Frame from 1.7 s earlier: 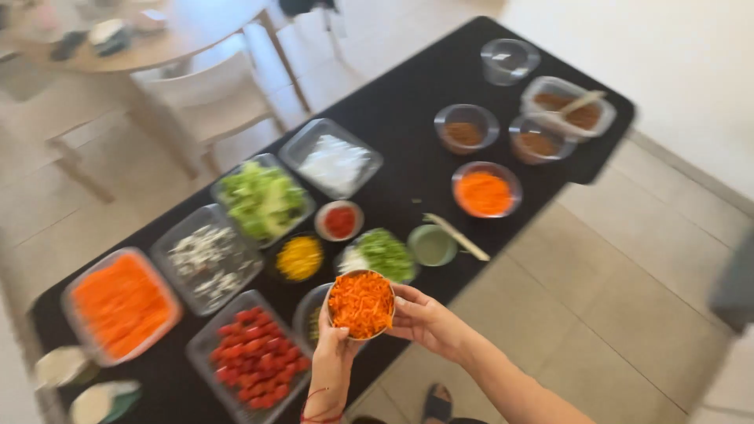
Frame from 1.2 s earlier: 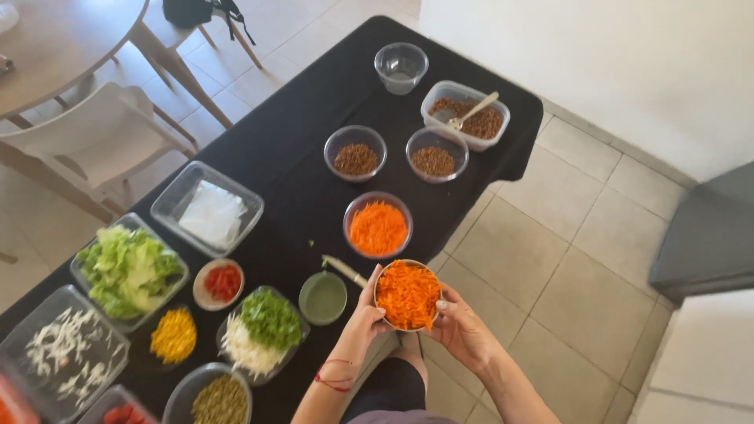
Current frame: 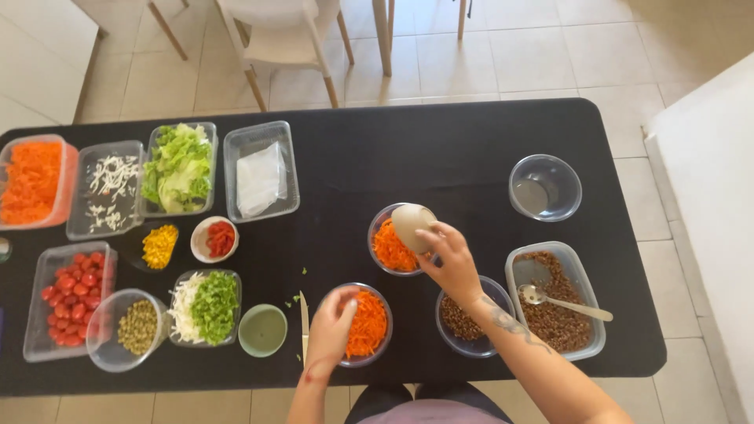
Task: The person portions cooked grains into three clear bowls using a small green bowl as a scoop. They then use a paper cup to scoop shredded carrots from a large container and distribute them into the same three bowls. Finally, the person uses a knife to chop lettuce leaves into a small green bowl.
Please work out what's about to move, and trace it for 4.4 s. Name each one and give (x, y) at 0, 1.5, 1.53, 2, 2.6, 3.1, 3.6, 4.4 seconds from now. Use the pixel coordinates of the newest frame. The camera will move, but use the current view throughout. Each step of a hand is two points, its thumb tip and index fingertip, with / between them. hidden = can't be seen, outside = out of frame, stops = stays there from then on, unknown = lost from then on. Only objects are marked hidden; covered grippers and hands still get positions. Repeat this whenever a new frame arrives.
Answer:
brown paper cup: (413, 227) (469, 222) (469, 223) (469, 227) (479, 231) (470, 238) (285, 352) outside
left hand: (351, 302)/(361, 293) (415, 257)/(423, 254) (411, 257)/(420, 254) (400, 233)/(408, 228) (410, 250)/(422, 251) (425, 259)/(416, 255) (247, 375)/(254, 339) outside
right hand: (421, 255)/(420, 233) (493, 240)/(502, 227) (493, 240)/(501, 226) (495, 243)/(501, 230) (506, 248)/(512, 234) (499, 252)/(495, 240) (318, 342)/(310, 321) (8, 362)/(14, 350)

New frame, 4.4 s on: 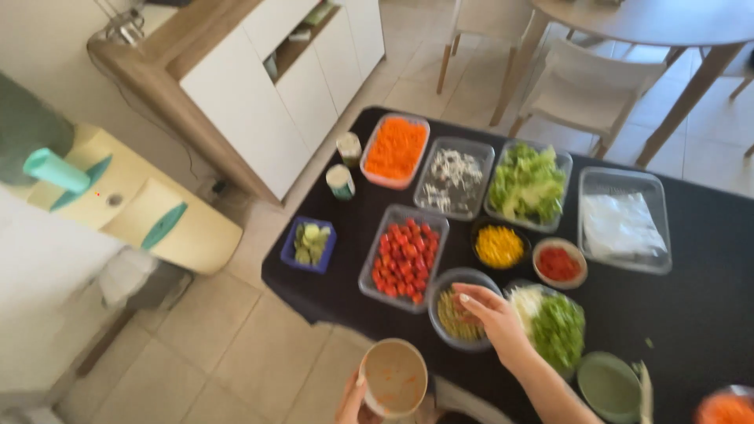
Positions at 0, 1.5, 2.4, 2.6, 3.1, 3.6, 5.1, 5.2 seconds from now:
brown paper cup: (392, 377) (329, 176) (363, 124) (357, 124) (352, 122) (365, 126) (376, 126) (378, 128)
left hand: (363, 379)/(363, 363) (312, 161)/(320, 171) (349, 116)/(354, 118) (342, 116)/(347, 118) (336, 116)/(341, 116) (351, 118)/(356, 119) (360, 119)/(366, 119) (363, 121)/(369, 122)
right hand: (463, 299)/(455, 288) (389, 157)/(387, 148) (386, 153)/(396, 127) (378, 177)/(389, 145) (390, 186)/(393, 163) (392, 143)/(398, 125) (390, 120)/(398, 111) (375, 127)/(383, 109)

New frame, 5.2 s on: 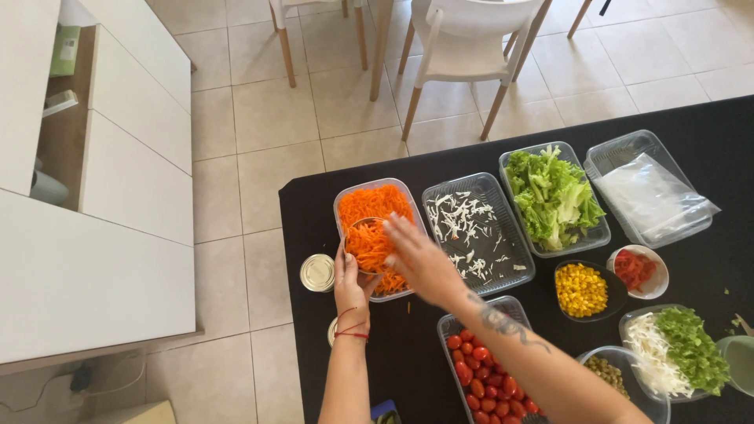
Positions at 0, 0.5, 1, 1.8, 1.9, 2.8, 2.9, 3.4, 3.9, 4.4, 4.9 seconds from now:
brown paper cup: (370, 245) (383, 242) (373, 251) (365, 259) (369, 265) outside outside outside outside outside outside
left hand: (347, 250)/(343, 237) (358, 250)/(352, 236) (349, 256)/(344, 242) (337, 269)/(331, 255) (341, 273)/(333, 259) outside outside outside outside outside outside
right hand: (384, 258)/(377, 224) (364, 294)/(356, 252) (377, 259)/(366, 224) (417, 265)/(404, 241) (425, 265)/(411, 243) outside outside outside outside outside outside

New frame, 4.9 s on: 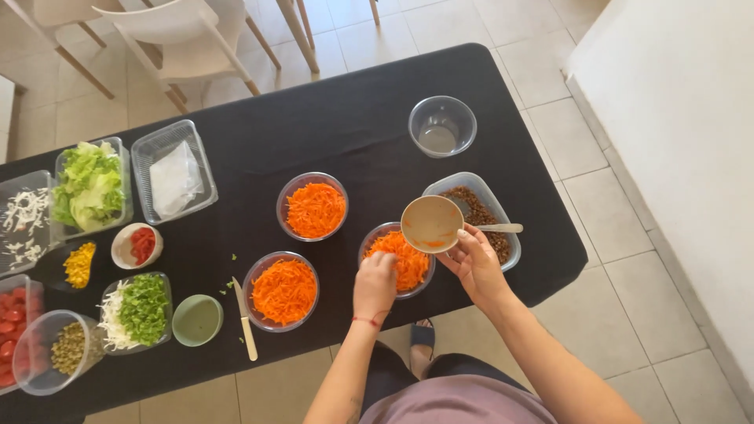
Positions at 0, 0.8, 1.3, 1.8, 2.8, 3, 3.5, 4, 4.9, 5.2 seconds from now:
brown paper cup: (432, 224) (453, 222) (446, 226) (447, 227) (387, 257) (378, 258) (385, 246) (355, 254) (348, 262) (352, 267)
left hand: (391, 270)/(395, 262) (413, 285)/(420, 266) (398, 270)/(396, 240) (414, 287)/(418, 274) (365, 238)/(376, 230) (365, 240)/(369, 229) (394, 229)/(383, 214) (357, 237)/(346, 223) (334, 248)/(332, 238) (325, 253)/(333, 243)
right hand: (459, 230)/(458, 224) (484, 228)/(479, 221) (478, 231)/(474, 224) (479, 233)/(472, 228) (374, 274)/(366, 258) (374, 312)/(373, 277) (386, 295)/(391, 274) (391, 304)/(396, 270) (400, 271)/(385, 242) (399, 288)/(396, 287)

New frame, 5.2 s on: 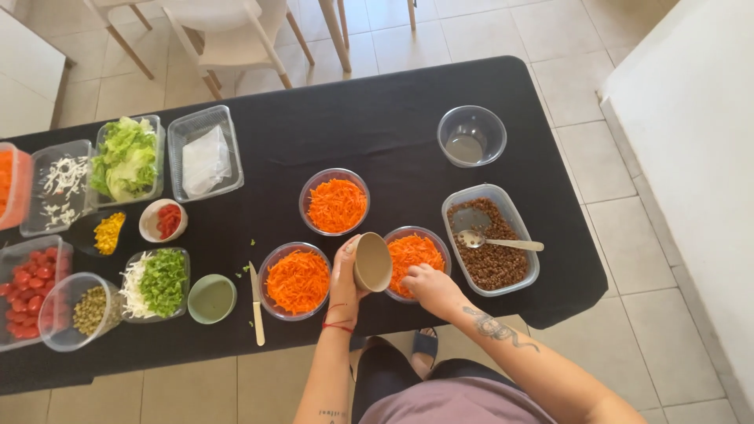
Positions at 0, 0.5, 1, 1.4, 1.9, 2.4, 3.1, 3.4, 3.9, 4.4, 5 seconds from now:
brown paper cup: (371, 263) (377, 274) (384, 302) (374, 276) (382, 278) (395, 291) (396, 266) (408, 223) (402, 196) stops
left hand: (348, 245)/(356, 237) (347, 258)/(368, 254) (352, 292)/(370, 282) (273, 288)/(276, 290) (308, 290)/(303, 277) (309, 269)/(306, 263) (302, 285)/(299, 276) (296, 288)/(299, 281) (291, 277)/(289, 266) (260, 313)/(256, 287) outside
right hand: (414, 290)/(411, 289) (431, 283)/(410, 270) (400, 299)/(398, 280) (389, 280)/(393, 257) (393, 289)/(404, 271) (407, 303)/(419, 287) (408, 278)/(424, 262) (427, 227)/(434, 214) (401, 187)/(408, 169) (321, 270)/(315, 241) (236, 341)/(244, 331)

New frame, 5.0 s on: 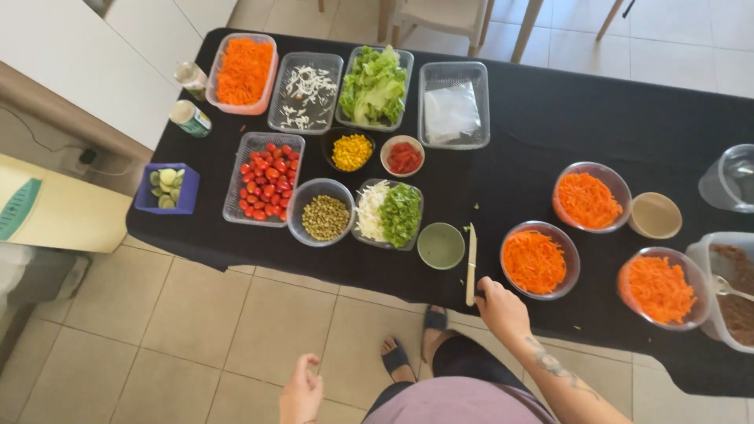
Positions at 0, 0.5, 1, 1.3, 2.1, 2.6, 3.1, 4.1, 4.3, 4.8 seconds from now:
knife with cream handle: (471, 265) (482, 247) (509, 212) (488, 220) (448, 161) (456, 164) (430, 117) (395, 107) (395, 80) (414, 77)
handful of lettuce leaves: hidden hidden (370, 68) (377, 70) (370, 84) (359, 75) (347, 71) (352, 69) (355, 73) (374, 74)
left hand: (313, 382)/(317, 366) (335, 278)/(330, 267) (357, 92)/(357, 83) (390, 84)/(377, 52) (368, 92)/(358, 81) (353, 85)/(349, 87) (355, 85)/(347, 84) (357, 83)/(353, 69) (359, 97)/(357, 80) (366, 91)/(359, 91)
right hand: (476, 299)/(483, 292) (478, 277)/(484, 257) (487, 236)/(515, 227) (464, 236)/(485, 230) (428, 172)/(452, 165) (431, 177)/(454, 170) (411, 123)/(408, 130) (364, 116)/(381, 118) (356, 90)/(379, 94) (376, 82)/(392, 81)

